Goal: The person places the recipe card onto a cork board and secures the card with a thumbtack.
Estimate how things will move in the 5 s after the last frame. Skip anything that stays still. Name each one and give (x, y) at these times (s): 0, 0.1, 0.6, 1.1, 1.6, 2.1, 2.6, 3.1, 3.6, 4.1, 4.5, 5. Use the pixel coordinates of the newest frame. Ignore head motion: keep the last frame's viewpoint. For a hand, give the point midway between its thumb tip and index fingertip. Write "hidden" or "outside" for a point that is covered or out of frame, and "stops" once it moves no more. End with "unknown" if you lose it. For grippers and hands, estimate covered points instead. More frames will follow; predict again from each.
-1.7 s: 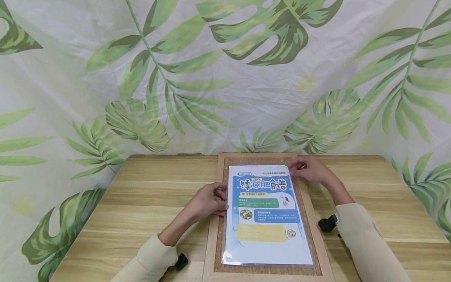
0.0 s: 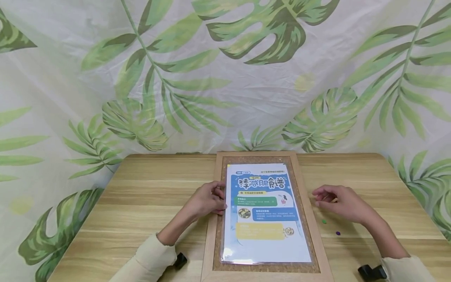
green thumbtack: (324, 221) (324, 221) (324, 221) (324, 221) (324, 223) hidden hidden hidden hidden (283, 230) (273, 234) (263, 237)
right hand: (303, 199) (306, 201) (311, 211) (311, 216) (311, 220) (311, 221) (310, 220) (301, 217) (289, 219) (272, 226) (262, 229) (252, 233)

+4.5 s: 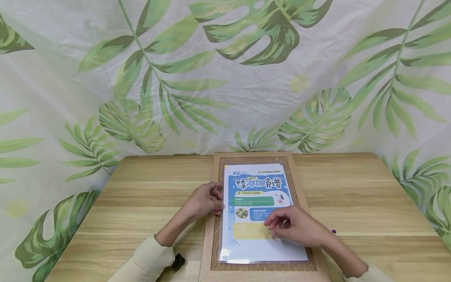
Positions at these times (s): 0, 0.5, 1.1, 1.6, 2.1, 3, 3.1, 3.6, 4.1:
green thumbtack: (270, 233) (260, 237) (244, 243) (233, 250) hidden hidden hidden hidden hidden
right hand: (260, 229) (249, 233) (234, 242) (223, 248) (215, 251) stops

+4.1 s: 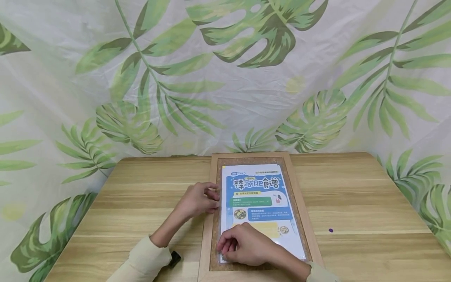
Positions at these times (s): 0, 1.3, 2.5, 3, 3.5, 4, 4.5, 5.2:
right hand: (213, 253) (214, 253) (220, 252) (258, 227) (301, 213) (315, 220) (318, 225) (317, 227)

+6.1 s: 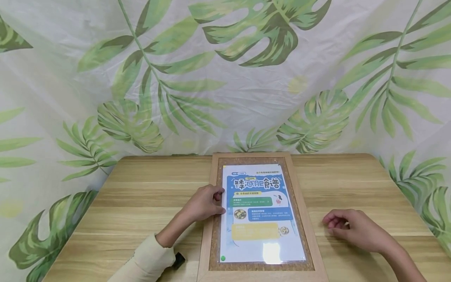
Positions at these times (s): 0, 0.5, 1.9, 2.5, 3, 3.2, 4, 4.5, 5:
right hand: (316, 226) (308, 228) (284, 240) (286, 249) stops

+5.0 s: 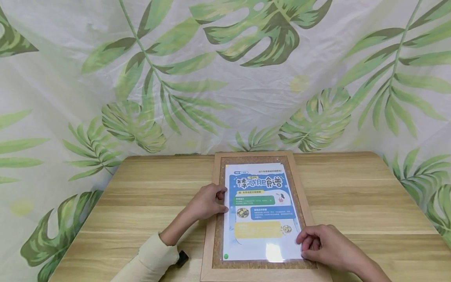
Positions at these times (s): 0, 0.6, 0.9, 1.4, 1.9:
right hand: (290, 250) (290, 249) (290, 249) (287, 231) unknown

